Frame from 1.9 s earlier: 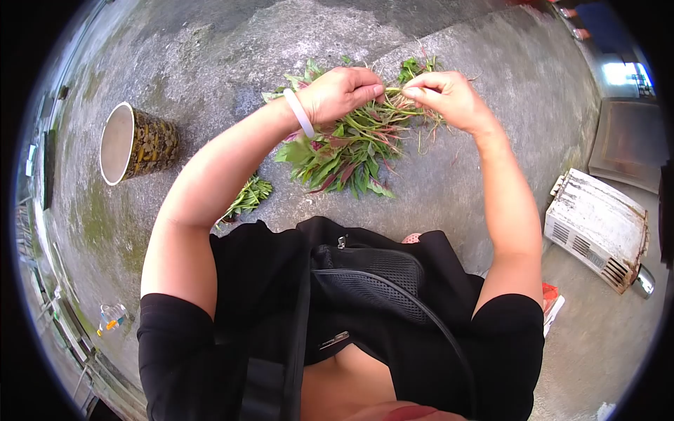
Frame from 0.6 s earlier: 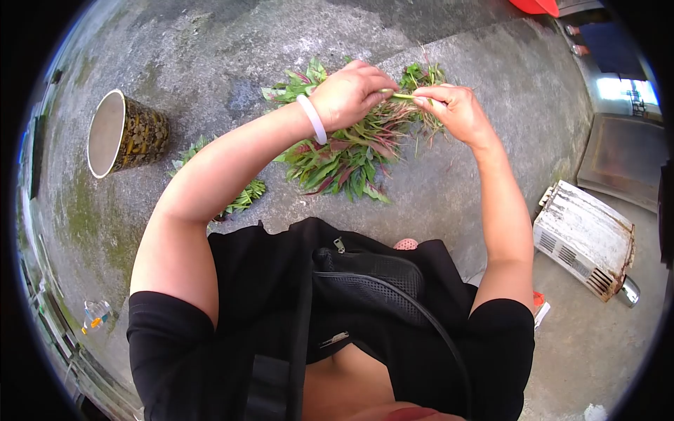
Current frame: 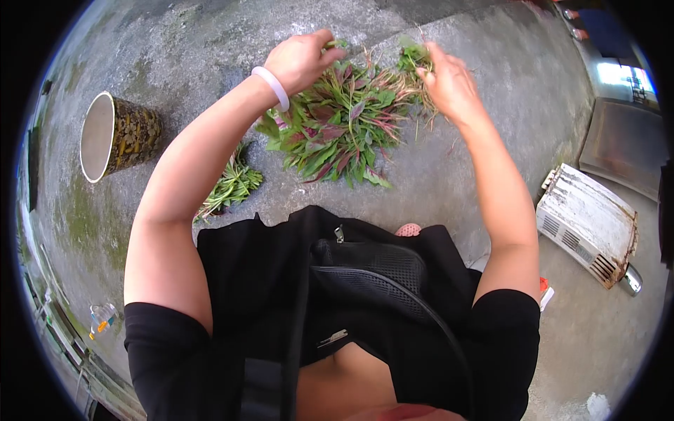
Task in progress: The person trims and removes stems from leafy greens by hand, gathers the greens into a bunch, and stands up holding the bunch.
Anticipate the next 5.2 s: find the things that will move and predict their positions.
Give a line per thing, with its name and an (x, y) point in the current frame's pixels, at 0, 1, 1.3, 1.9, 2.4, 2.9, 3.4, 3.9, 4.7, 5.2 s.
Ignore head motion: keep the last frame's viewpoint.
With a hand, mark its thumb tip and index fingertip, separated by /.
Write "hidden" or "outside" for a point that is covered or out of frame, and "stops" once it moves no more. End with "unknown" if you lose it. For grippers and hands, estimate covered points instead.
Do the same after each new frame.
bunch of green and purple leafy greens: (299, 89) (316, 88) (312, 97) (299, 100) (303, 98) (309, 99) (308, 98) (312, 105) (287, 88) (303, 86)
left hand: (341, 55)/(331, 51) (362, 86)/(362, 78) (369, 99)/(371, 97) (344, 77)/(340, 72) (359, 87)/(366, 77) (356, 73)/(348, 71) (358, 81)/(350, 74) (374, 105)/(372, 105) (330, 62)/(322, 57) (350, 77)/(363, 67)
right hand: (423, 66)/(428, 58) (378, 93)/(382, 92) (383, 100)/(381, 102) (370, 106)/(364, 99) (381, 98)/(381, 93) (388, 102)/(384, 99) (380, 150)/(380, 148) (396, 102)/(392, 99) (378, 122)/(378, 115) (392, 92)/(387, 86)

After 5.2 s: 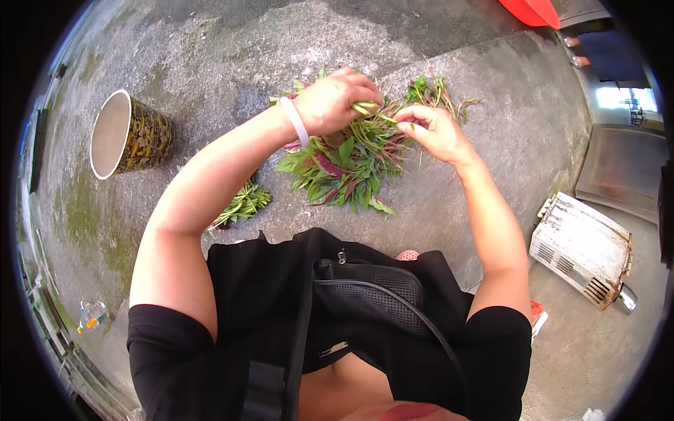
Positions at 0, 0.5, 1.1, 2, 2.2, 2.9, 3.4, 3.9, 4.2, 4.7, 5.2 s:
bunch of green and purple leafy greens: (321, 114) (324, 125) (316, 119) (298, 94) (293, 93) (322, 112) (295, 91) (309, 121) (318, 118) (293, 97) (314, 122)
left hand: (366, 109)/(378, 101) (369, 125)/(372, 120) (342, 118)/(346, 110) (329, 82)/(325, 80) (325, 71)/(316, 67) (368, 114)/(384, 106) (327, 73)/(326, 73) (344, 113)/(353, 102) (344, 127)/(368, 121) (331, 72)/(329, 67) (354, 113)/(359, 103)
right hand: (402, 126)/(398, 120) (393, 127)/(389, 120) (390, 151)/(382, 146) (386, 132)/(383, 133) (430, 126)/(428, 118) (406, 123)/(403, 118) (392, 129)/(395, 123) (377, 154)/(376, 152) (389, 138)/(386, 132) (422, 114)/(425, 104) (396, 140)/(396, 134)

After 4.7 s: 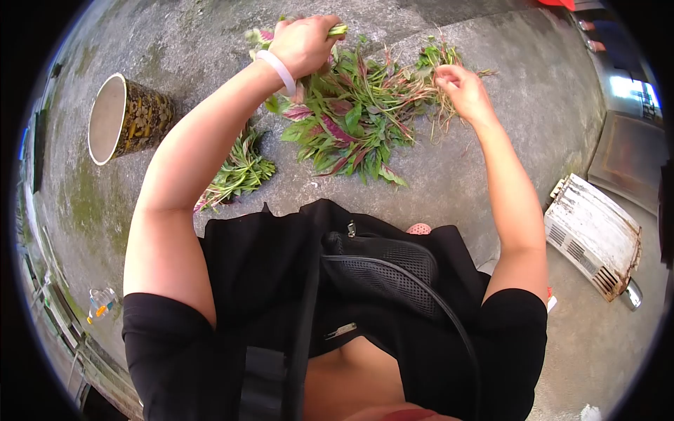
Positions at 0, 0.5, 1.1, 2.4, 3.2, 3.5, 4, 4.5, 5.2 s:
bunch of green and purple leafy greens: (295, 61) (319, 86) (318, 81) (335, 103) (307, 42) (306, 66) (329, 80) (334, 92) (305, 61)
left hand: (336, 34)/(333, 29) (362, 76)/(367, 66) (360, 87)/(366, 80) (389, 103)/(392, 107) (351, 11)/(339, 19) (358, 46)/(359, 37) (371, 85)/(388, 77) (391, 63)/(391, 66) (331, 27)/(326, 29)
right hand: (435, 80)/(438, 70) (408, 106)/(407, 100) (389, 107)/(389, 112) (419, 75)/(411, 84) (435, 93)/(453, 84) (398, 121)/(401, 121) (407, 97)/(403, 103) (413, 72)/(407, 83) (422, 96)/(420, 86)

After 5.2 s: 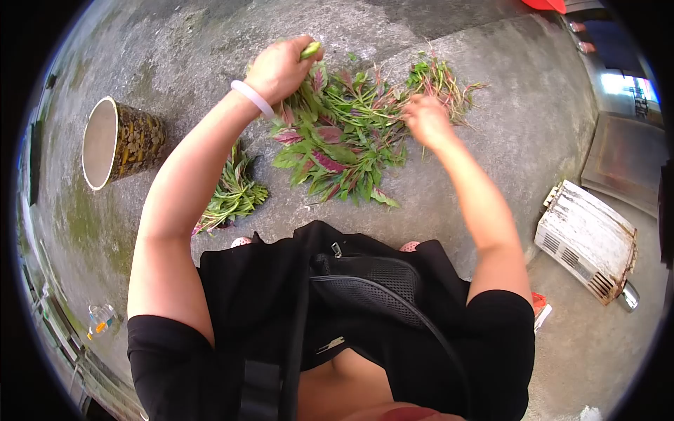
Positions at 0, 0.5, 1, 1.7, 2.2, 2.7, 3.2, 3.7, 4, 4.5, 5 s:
bunch of green and purple leafy greens: (293, 89) (306, 106) (311, 122) (264, 109) (289, 110) (274, 88) (272, 107) (281, 116) (302, 120) (221, 107) (158, 117)
left hand: (318, 53)/(313, 55) (351, 96)/(362, 90) (356, 83)/(351, 82) (313, 61)/(303, 61) (338, 70)/(336, 64) (339, 78)/(339, 76) (323, 58)/(305, 54) (342, 77)/(342, 69) (349, 102)/(357, 90) (263, 35)/(254, 36) (135, 86)/(131, 79)
right hand: (412, 116)/(410, 106) (390, 112)/(390, 105) (382, 105)/(384, 106) (420, 116)/(416, 110) (441, 95)/(438, 93) (400, 116)/(399, 110) (396, 124)/(390, 118) (405, 102)/(405, 97) (397, 106)/(396, 100) (422, 95)/(418, 89) (447, 103)/(446, 97)

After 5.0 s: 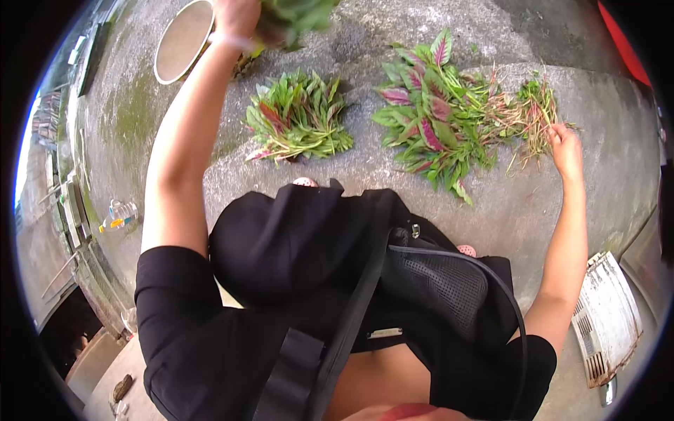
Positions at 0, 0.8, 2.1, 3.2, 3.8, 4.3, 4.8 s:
bunch of green and purple leafy greens: (286, 17) (297, 148) stops
bunch of green and purple leafy greens: hidden hidden (410, 69) (422, 66) (403, 78) (451, 83) (459, 83)
left hand: outside (320, 132)/(321, 101) (449, 56)/(441, 56) (472, 51)/(458, 45) (454, 66)/(447, 60) (498, 92)/(502, 86) (504, 99)/(509, 94)
right hand: (551, 131)/(551, 125) (502, 115)/(502, 112) (498, 115)/(491, 108) (540, 115)/(539, 108) (492, 106)/(488, 99) (524, 111)/(522, 102) (520, 105)/(517, 105)

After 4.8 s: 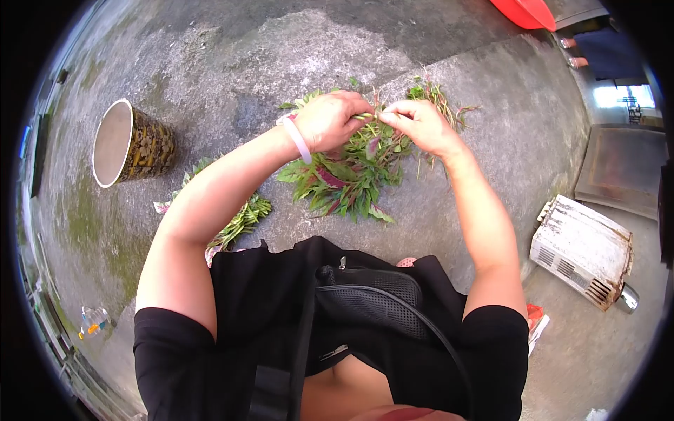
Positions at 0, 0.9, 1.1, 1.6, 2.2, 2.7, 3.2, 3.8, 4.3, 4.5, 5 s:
bunch of green and purple leafy greens: (324, 126) (293, 114) (297, 122) (309, 125) (303, 122) (309, 132) (308, 131) (296, 126) (317, 131) (307, 126) (291, 119)
left hand: (366, 122)/(371, 114) (331, 79)/(317, 85) (338, 97)/(323, 99) (337, 126)/(358, 110) (335, 123)/(351, 113) (351, 112)/(351, 112) (330, 87)/(324, 91) (326, 101)/(333, 93) (346, 126)/(354, 119) (346, 118)/(349, 109) (313, 79)/(303, 84)
right hand: (383, 119)/(384, 120) (391, 140)/(399, 138) (379, 146)/(384, 143) (382, 132)/(381, 138) (379, 126)/(379, 130) (364, 106)/(361, 103) (377, 105)/(370, 94) (359, 119)/(359, 115) (369, 119)/(365, 115) (363, 128)/(363, 124) (398, 131)/(395, 128)

